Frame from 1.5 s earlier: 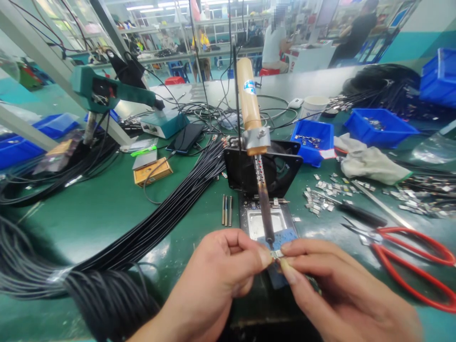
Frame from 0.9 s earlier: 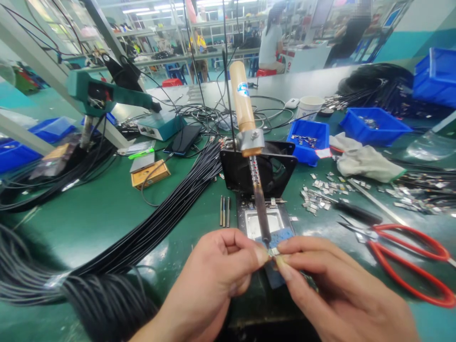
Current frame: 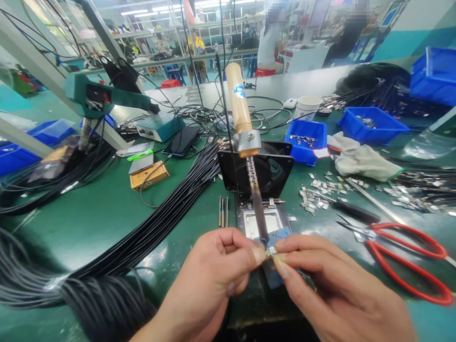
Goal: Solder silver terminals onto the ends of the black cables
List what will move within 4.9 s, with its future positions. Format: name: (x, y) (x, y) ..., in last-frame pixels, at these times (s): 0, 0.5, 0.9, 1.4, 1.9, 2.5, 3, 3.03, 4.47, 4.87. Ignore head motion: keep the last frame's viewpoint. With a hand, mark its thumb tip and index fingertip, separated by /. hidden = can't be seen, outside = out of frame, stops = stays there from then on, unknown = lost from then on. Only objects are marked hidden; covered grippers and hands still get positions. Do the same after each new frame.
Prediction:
black cable end with silver connector: (271, 251) (271, 250) (272, 251) (270, 251) (272, 250) (272, 249) (272, 251) (273, 251) (276, 272) (270, 264)
thin solder wire: hidden hidden hidden hidden (271, 257) (272, 256) (273, 258) (273, 258) (297, 248) hidden
left hand: (270, 248)/(255, 261) (271, 248)/(256, 260) (271, 248)/(256, 261) (268, 247)/(256, 260) (269, 247)/(255, 259) (271, 247)/(256, 261) (269, 250)/(254, 260) (268, 251)/(254, 260) (275, 270)/(263, 283) (271, 260)/(262, 274)
right hand: (282, 267)/(279, 266) (284, 268)/(280, 268) (286, 269)/(281, 268) (284, 271)/(281, 275) (283, 268)/(281, 270) (285, 267)/(282, 269) (286, 272)/(283, 274) (286, 272)/(283, 274) (302, 265)/(296, 255) (271, 257)/(273, 283)

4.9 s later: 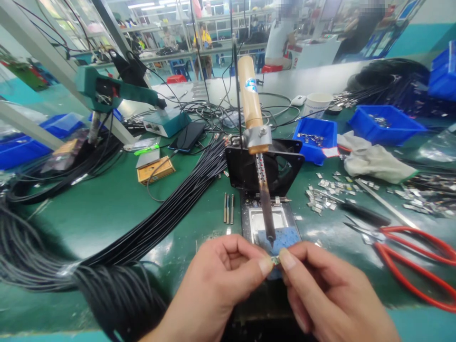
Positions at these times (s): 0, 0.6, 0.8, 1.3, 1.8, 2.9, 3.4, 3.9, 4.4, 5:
black cable end with silver connector: (276, 260) (273, 252) stops
left hand: (276, 256)/(267, 270) (272, 250)/(270, 265) (273, 248)/(271, 265) (274, 246)/(271, 265) stops
right hand: (277, 254)/(277, 279) (278, 247)/(278, 271) (278, 246)/(278, 270) (280, 245)/(279, 269) (281, 245)/(280, 272) stops

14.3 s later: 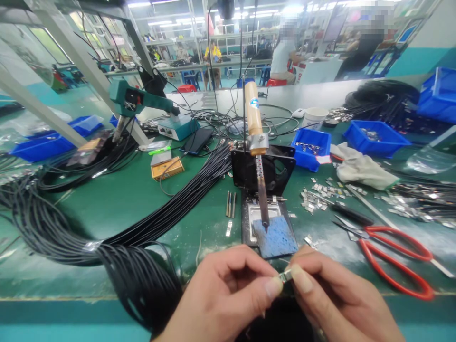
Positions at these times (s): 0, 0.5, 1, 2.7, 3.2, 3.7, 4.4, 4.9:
black cable end with silver connector: (286, 276) (287, 277) (287, 275) (287, 298) (285, 297) stops
thin solder wire: hidden hidden (289, 258) hidden hidden hidden hidden (294, 274)
left hand: (288, 278)/(280, 290) (294, 281)/(280, 293) (292, 279)/(285, 290) (294, 298)/(287, 311) (291, 297)/(282, 316) (290, 293)/(280, 312) (288, 297)/(281, 313) (288, 290)/(282, 306)

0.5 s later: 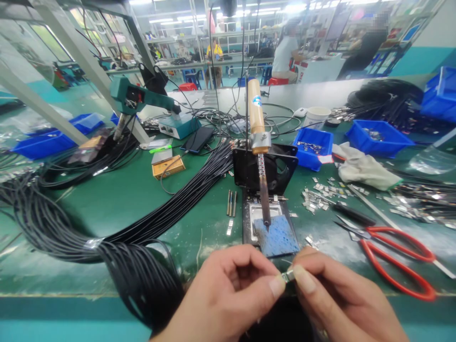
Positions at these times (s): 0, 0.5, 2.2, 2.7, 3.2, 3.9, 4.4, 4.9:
black cable end with silver connector: (288, 276) (289, 274) (288, 298) (286, 296) (285, 296) (286, 295) (286, 294) (287, 301)
thin solder wire: hidden (291, 257) hidden hidden hidden hidden (295, 273) (294, 278)
left hand: (295, 280)/(281, 292) (293, 278)/(286, 290) (296, 298)/(288, 310) (292, 296)/(283, 315) (291, 292)/(280, 310) (289, 296)/(281, 312) (289, 289)/(282, 305) (291, 299)/(287, 313)

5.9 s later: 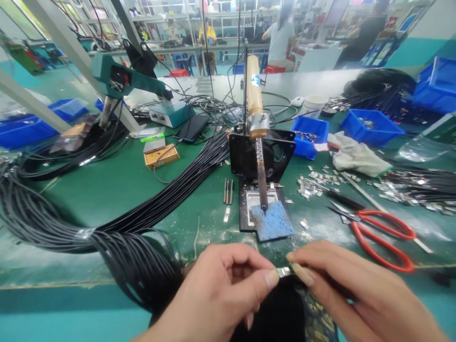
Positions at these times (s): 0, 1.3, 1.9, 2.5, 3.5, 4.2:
black cable end with silver connector: (284, 272) (291, 297) (284, 287) (283, 282) (277, 255) (268, 227)
left hand: (283, 271)/(280, 285) (287, 294)/(288, 310) (288, 287)/(281, 302) (288, 285)/(281, 300) (279, 256)/(269, 267) (269, 226)/(262, 237)

